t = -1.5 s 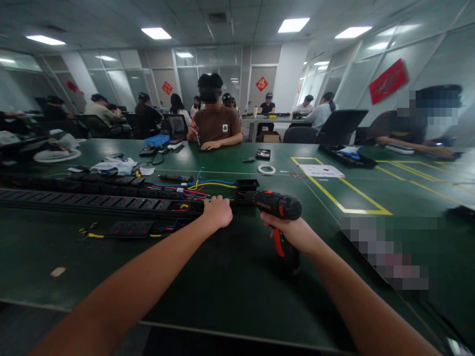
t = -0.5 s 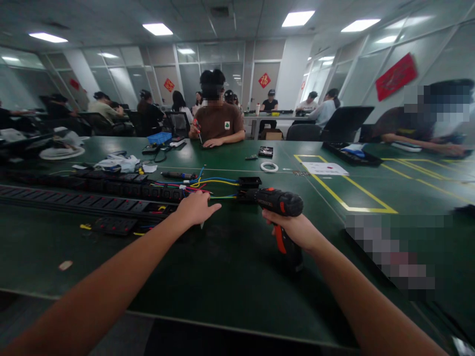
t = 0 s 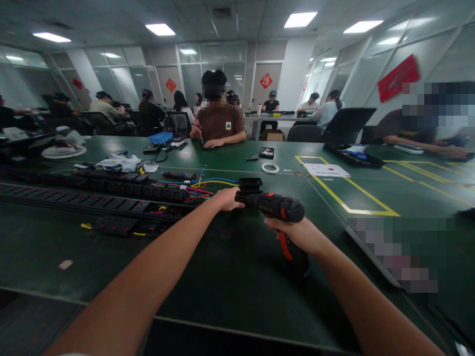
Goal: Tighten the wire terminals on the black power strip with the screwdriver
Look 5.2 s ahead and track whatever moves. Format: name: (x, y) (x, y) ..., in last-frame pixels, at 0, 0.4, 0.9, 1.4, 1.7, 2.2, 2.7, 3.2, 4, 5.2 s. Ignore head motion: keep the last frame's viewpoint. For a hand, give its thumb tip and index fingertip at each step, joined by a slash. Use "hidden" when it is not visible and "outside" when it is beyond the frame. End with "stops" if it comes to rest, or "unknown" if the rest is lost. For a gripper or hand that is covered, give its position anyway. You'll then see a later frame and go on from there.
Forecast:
black and orange cordless screwdriver: (285, 221) (288, 227) (290, 231) (292, 230) (290, 231) (290, 230) stops
right hand: (265, 221)/(266, 218) (269, 231)/(269, 226) (270, 234)/(270, 229) (273, 231)/(271, 226) (272, 232)/(271, 225) (271, 228)/(270, 222) (272, 225)/(271, 220) (272, 224)/(273, 221) (273, 221)/(270, 217) (273, 223)/(273, 226)

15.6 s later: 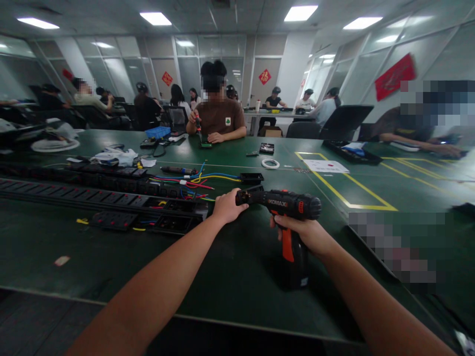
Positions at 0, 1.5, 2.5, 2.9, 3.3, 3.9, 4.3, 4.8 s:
right hand: (273, 218)/(272, 223) (280, 215)/(275, 215) (278, 216)/(281, 222) (278, 216)/(283, 223) (278, 216)/(277, 220) (278, 216)/(276, 215) (277, 215)/(277, 218) (277, 216)/(280, 222)

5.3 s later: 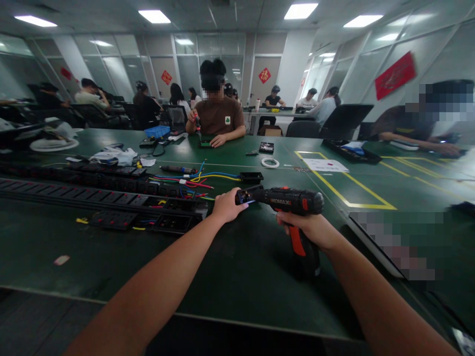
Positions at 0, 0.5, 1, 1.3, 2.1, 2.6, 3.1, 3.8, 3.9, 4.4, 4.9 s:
right hand: (276, 215)/(281, 221) (276, 215)/(281, 221) (279, 212)/(275, 211) (279, 212)/(274, 209) (282, 217)/(271, 218) (278, 219)/(275, 223) (278, 220)/(278, 225) (279, 223)/(279, 226) (279, 224)/(279, 226) (278, 223)/(279, 225) (278, 220)/(272, 219)

